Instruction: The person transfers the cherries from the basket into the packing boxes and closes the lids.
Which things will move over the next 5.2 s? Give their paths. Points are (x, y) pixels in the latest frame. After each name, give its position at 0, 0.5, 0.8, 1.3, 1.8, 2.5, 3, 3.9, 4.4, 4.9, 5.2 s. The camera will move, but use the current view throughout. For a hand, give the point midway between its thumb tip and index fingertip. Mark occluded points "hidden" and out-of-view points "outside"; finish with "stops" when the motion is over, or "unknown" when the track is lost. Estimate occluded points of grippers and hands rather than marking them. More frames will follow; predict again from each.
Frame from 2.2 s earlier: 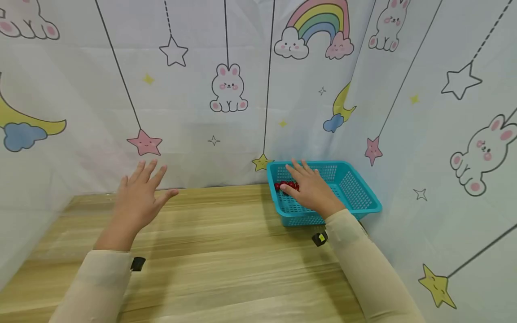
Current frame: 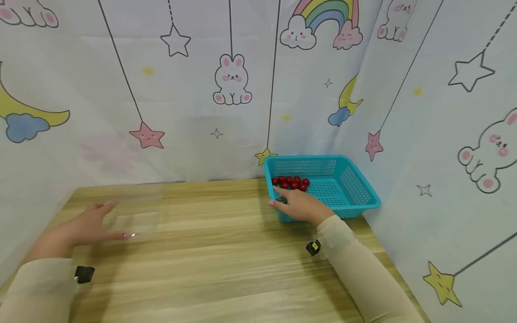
clear plastic clamshell box: (134, 213) (152, 213) (161, 214) (168, 213) (168, 215) (180, 213) stops
red cherry: (305, 182) (305, 182) (305, 182) (305, 182) (305, 182) (305, 182) (305, 182) (299, 183) (299, 171) (275, 158) (247, 166)
left hand: (121, 216) (139, 215) (149, 214) (155, 214) (153, 215) (170, 214) stops
right hand: (266, 194) (264, 195) (263, 195) (261, 195) (279, 180) (290, 174) (293, 178) (296, 182) (294, 170) (270, 163) (242, 171)

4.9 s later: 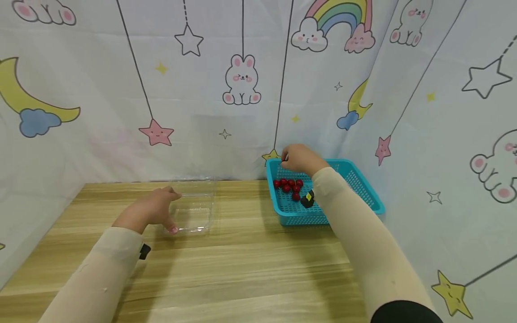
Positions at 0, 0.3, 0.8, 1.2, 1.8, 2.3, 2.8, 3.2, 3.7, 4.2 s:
red cherry: (285, 160) (257, 167) (217, 191) (198, 208) (200, 223) stops
right hand: (278, 164) (250, 172) (212, 194) (195, 211) (196, 216) (210, 197) (256, 169) (281, 174) (290, 187) (290, 194)

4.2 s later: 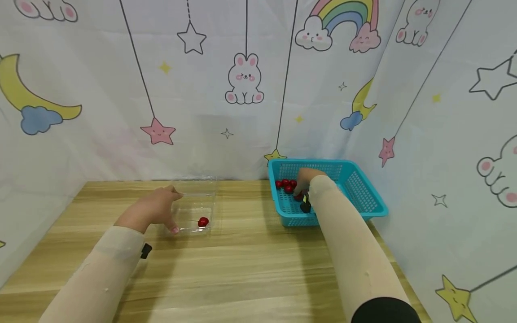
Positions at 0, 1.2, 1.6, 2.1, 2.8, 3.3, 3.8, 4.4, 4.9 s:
red cherry: (298, 196) (293, 173) (269, 157) (229, 183) (199, 214) (195, 219) (164, 227) stops
right hand: (292, 194) (288, 170) (265, 164) (225, 185) (197, 215) (194, 215) (217, 194) (273, 173) (296, 180)

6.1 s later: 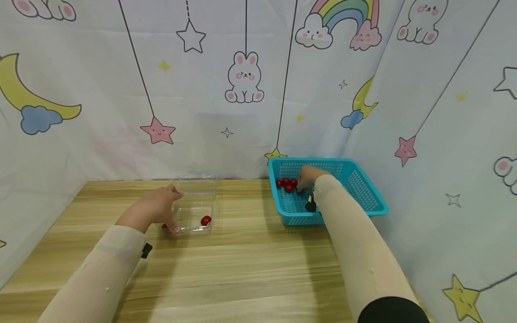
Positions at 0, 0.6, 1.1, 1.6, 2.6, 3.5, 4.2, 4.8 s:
red cherry: (300, 188) (302, 183) (285, 159) (240, 178) (185, 226) stops
right hand: (297, 188) (296, 180) (278, 165) (235, 179) (193, 214) (254, 169) (289, 172) (294, 181)

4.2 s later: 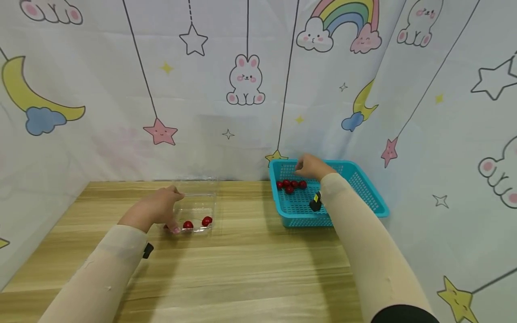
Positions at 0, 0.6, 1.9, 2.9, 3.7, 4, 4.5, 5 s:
red cherry: (303, 185) (303, 185) (287, 161) (216, 194) (196, 218) (193, 223) stops
right hand: (289, 173) (294, 183) (280, 168) (211, 197) (192, 218) (193, 217) (220, 191) (263, 170)

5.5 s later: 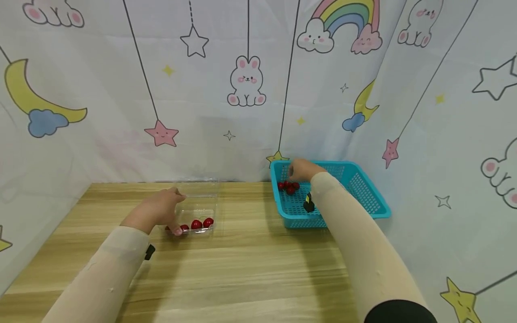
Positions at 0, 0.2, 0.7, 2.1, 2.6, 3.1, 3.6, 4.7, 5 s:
red cherry: (291, 190) (291, 190) (290, 190) (291, 163) (260, 171) (222, 194) (205, 211) (210, 208) (210, 208)
right hand: (284, 182) (285, 185) (286, 191) (285, 172) (255, 174) (218, 196) (204, 212) (253, 173) (273, 171)

